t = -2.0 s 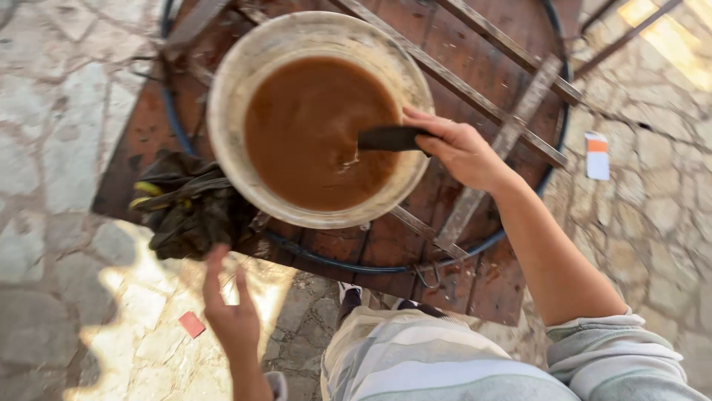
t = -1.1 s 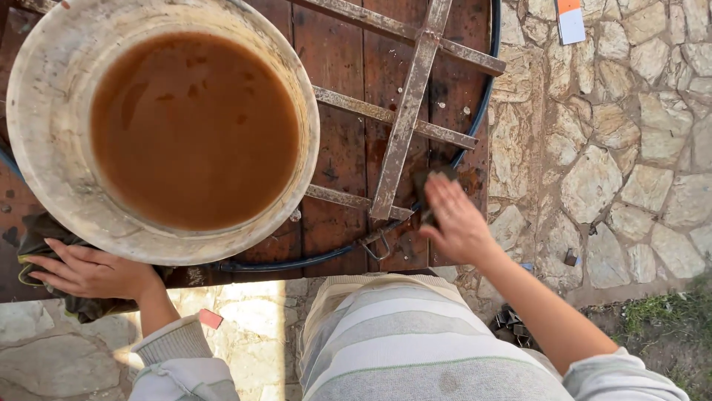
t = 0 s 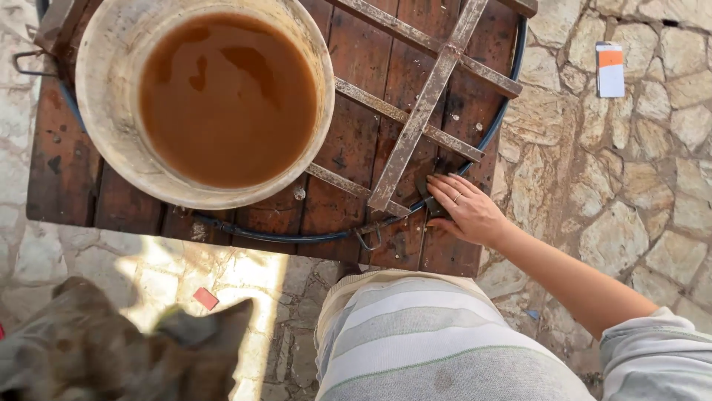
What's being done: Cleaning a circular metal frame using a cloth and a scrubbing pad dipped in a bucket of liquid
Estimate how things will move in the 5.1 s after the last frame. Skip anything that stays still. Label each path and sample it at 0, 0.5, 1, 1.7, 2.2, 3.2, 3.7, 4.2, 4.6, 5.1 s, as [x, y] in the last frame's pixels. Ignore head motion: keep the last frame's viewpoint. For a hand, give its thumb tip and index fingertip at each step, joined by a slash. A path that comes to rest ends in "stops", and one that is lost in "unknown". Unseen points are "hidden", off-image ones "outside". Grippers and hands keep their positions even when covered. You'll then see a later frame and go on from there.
dark olive cloth with yellow trim: [117, 351] [449, 211] [417, 213] [417, 215] [391, 291] [215, 235] [212, 238] [212, 233] [216, 235] [219, 231]
thin black scrubbing pad: [436, 192] [589, 196] [654, 182] [638, 165] [566, 179] [454, 178] [445, 186] [426, 207] [458, 183] [453, 190]
left hand: [125, 330]/[90, 269] [471, 224]/[473, 192] [436, 210]/[445, 196] [434, 220]/[440, 207] [372, 301]/[365, 283] [231, 217]/[233, 207] [237, 218]/[235, 214] [238, 217]/[225, 204] [232, 220]/[221, 204] [236, 214]/[223, 202]
right hand: [428, 222]/[427, 184] [581, 201]/[584, 180] [646, 192]/[648, 168] [633, 175]/[633, 151] [577, 186]/[560, 178] [446, 219]/[441, 184] [428, 221]/[434, 190] [416, 231]/[422, 199] [438, 218]/[446, 187] [433, 223]/[441, 193]

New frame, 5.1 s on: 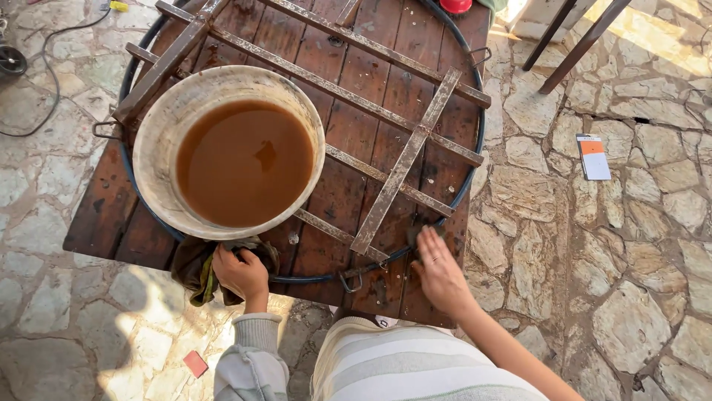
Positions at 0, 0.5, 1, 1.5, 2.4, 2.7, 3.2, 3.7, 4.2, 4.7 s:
thin black scrubbing pad: [424, 236] [406, 248] [417, 237] [434, 233] [424, 237] [438, 229] [429, 230] stops

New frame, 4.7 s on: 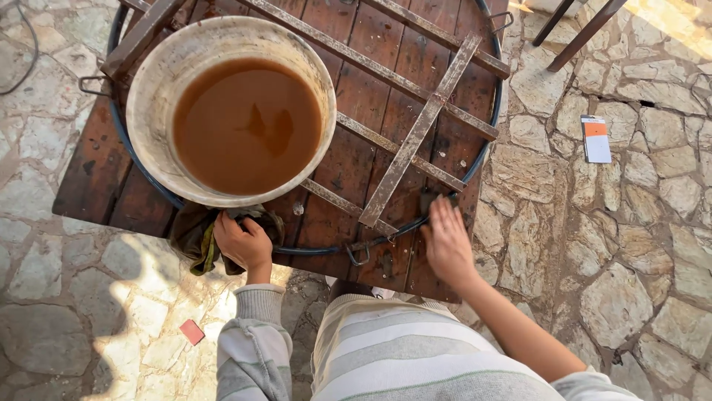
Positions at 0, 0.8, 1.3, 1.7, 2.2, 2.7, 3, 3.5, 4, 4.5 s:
thin black scrubbing pad: [437, 204] [442, 205] [435, 208] [418, 221] [419, 219] [420, 221] [413, 226] stops
right hand: [416, 235]/[425, 210] [418, 233]/[428, 209] [414, 238]/[424, 212] [411, 239]/[420, 214] [410, 238]/[419, 213] [414, 239]/[422, 216] [404, 244]/[415, 219] [408, 240]/[418, 216] stops

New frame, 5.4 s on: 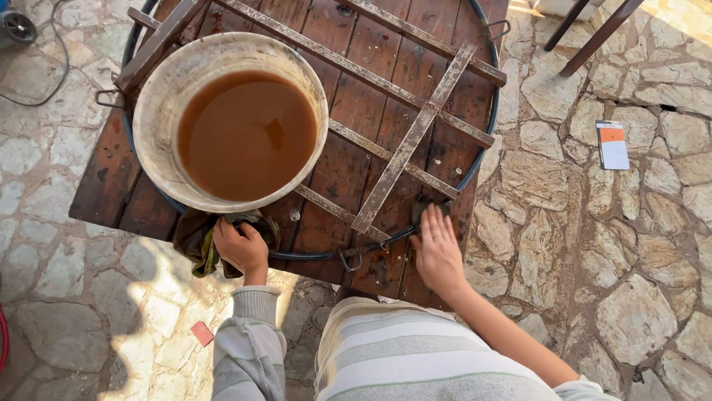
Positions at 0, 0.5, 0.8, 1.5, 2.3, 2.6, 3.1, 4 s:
thin black scrubbing pad: [428, 213] [427, 218] [406, 230] [428, 216] [408, 231] [407, 233] [406, 228] [435, 212]
right hand: [408, 239]/[421, 216] [408, 243]/[421, 218] [405, 248]/[413, 223] [410, 241]/[422, 217] [402, 246]/[412, 222] [399, 253]/[407, 226] [398, 248]/[407, 223] [416, 238]/[427, 213]

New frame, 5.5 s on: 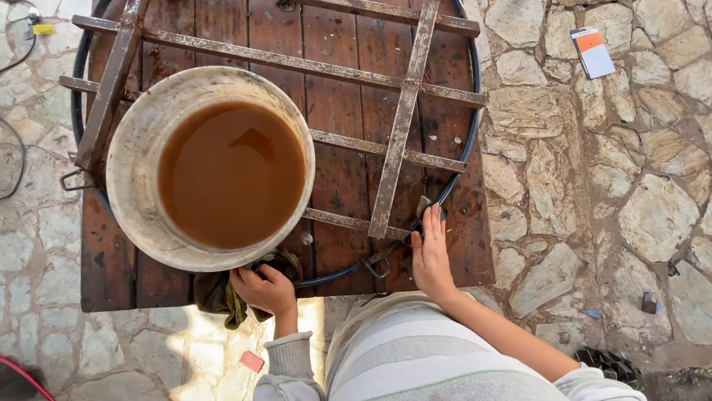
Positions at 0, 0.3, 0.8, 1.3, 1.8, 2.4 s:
thin black scrubbing pad: [428, 212] [429, 216] [431, 212] [441, 206] [455, 188] [442, 220]
right hand: [421, 225]/[433, 202] [419, 232]/[432, 206] [421, 226]/[434, 202] [427, 222]/[438, 197] [442, 206]/[463, 184] [439, 228]/[450, 203]

